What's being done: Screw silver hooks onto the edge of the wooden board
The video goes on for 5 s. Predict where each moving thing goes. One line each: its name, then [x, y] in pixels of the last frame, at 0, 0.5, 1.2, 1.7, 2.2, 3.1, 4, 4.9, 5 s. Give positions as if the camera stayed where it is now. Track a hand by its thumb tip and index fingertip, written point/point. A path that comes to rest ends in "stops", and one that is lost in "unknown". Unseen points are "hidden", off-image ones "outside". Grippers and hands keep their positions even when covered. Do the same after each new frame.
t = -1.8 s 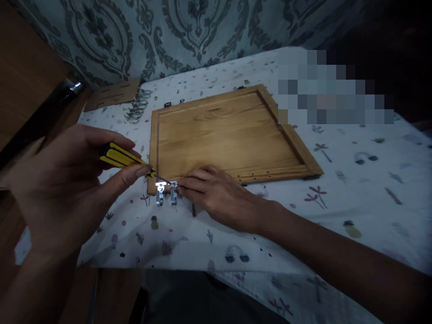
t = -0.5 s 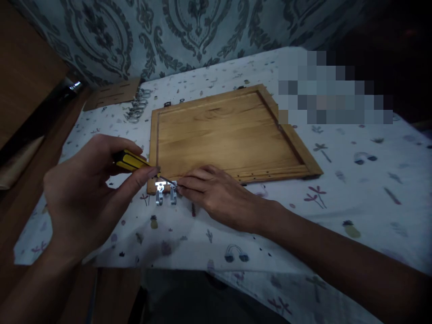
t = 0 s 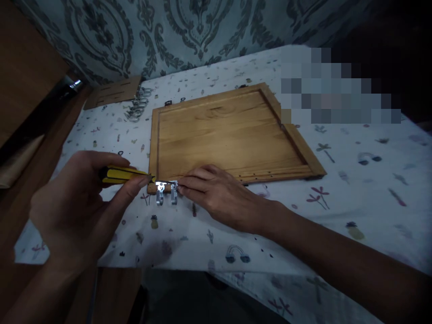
yellow and black screwdriver: [132, 176] [131, 182] [132, 180] [138, 175] [141, 164] [148, 162] [148, 162] [119, 150] [125, 158]
left hand: [144, 175]/[123, 166] [141, 179]/[122, 173] [146, 177]/[129, 172] [154, 173]/[143, 172] [152, 164]/[147, 161] [153, 169]/[154, 162] [159, 169]/[153, 162] [137, 158]/[124, 142] [142, 162]/[127, 149]

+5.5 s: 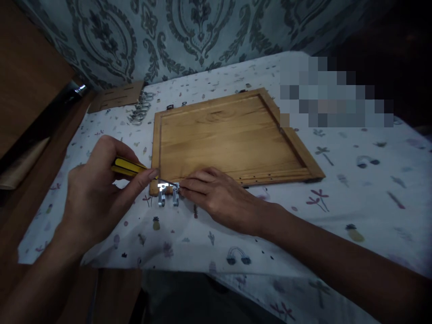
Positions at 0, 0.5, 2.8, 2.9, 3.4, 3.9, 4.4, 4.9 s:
yellow and black screwdriver: [136, 170] [140, 169] [127, 159] [130, 165] [140, 172] [147, 172] [155, 174] [155, 173]
left hand: [155, 171]/[131, 165] [153, 169]/[137, 163] [145, 166]/[134, 157] [146, 171]/[137, 163] [152, 177]/[143, 170] [156, 175]/[146, 170] [160, 180]/[159, 177] [164, 173]/[154, 169]

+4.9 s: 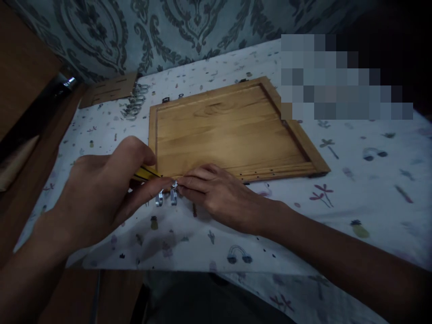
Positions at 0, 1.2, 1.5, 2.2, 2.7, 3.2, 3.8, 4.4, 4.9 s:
yellow and black screwdriver: [148, 173] [108, 176] [108, 180] [98, 182] [104, 180] [116, 177] [128, 175] [142, 165] [150, 160]
left hand: [159, 173]/[147, 169] [114, 169]/[98, 168] [116, 171]/[99, 174] [110, 171]/[91, 174] [112, 172]/[99, 174] [129, 169]/[116, 170] [140, 171]/[129, 170] [155, 170]/[145, 165] [161, 169]/[153, 161]
right hand: [186, 199]/[178, 192] [190, 192]/[175, 191] [189, 193]/[171, 186] [190, 193]/[169, 189] [191, 192]/[170, 189] [195, 189]/[178, 196] [194, 190]/[177, 192] stops

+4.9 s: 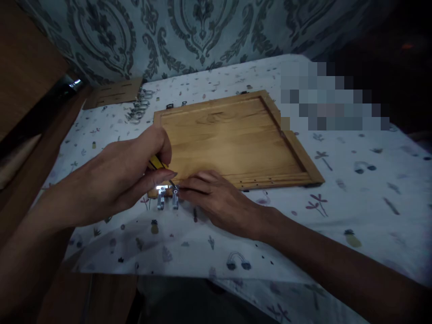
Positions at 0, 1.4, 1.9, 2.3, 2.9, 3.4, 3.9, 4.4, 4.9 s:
yellow and black screwdriver: [159, 165] [149, 176] [149, 177] [147, 173] [156, 175] [158, 180] [154, 178] [155, 177] [122, 170]
left hand: [169, 174]/[160, 166] [157, 178]/[149, 176] [161, 178]/[152, 177] [160, 176]/[147, 174] [165, 183]/[157, 181] [166, 188]/[160, 188] [165, 186]/[161, 176] [169, 189]/[165, 176] [137, 169]/[125, 156]

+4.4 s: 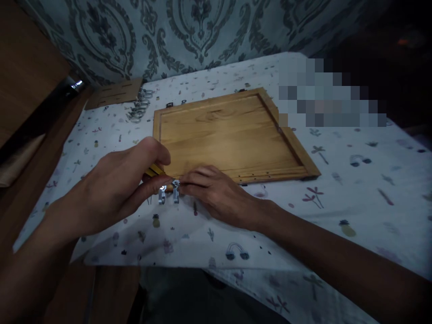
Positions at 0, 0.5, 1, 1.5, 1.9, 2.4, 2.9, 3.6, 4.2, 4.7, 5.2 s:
yellow and black screwdriver: [156, 169] [125, 163] [124, 169] [140, 164] [189, 149] [207, 153] [203, 154] [159, 146] [156, 147] [143, 160] [143, 153]
left hand: [170, 180]/[166, 168] [139, 162]/[128, 150] [137, 167]/[126, 160] [154, 165]/[149, 151] [170, 188]/[157, 139] [179, 209]/[171, 179] [180, 204]/[173, 185] [180, 203]/[174, 187] [179, 202]/[174, 186] [179, 202]/[173, 186] [178, 201]/[176, 183]
right hand: [191, 193]/[178, 192] [189, 191]/[172, 186] [193, 190]/[171, 190] [180, 182]/[164, 159] [176, 169]/[167, 150] [197, 157]/[188, 145] [189, 161]/[185, 159] [137, 91]/[174, 153] [135, 100]/[171, 159] [124, 131]/[150, 165] [132, 135]/[116, 141]

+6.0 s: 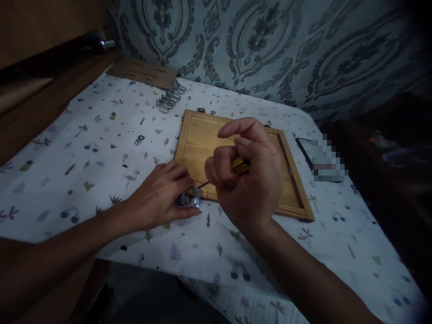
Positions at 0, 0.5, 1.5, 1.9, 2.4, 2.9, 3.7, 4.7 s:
yellow and black screwdriver: [236, 166] [247, 172] [237, 174] [213, 180] [213, 175] [221, 178] [224, 174] [220, 172]
right hand: [236, 136]/[233, 140] [244, 140]/[240, 145] [247, 142]/[238, 142] [227, 143]/[229, 186] [217, 132]/[238, 178] [223, 140]/[245, 183] [229, 136]/[251, 186] [222, 134]/[239, 181]

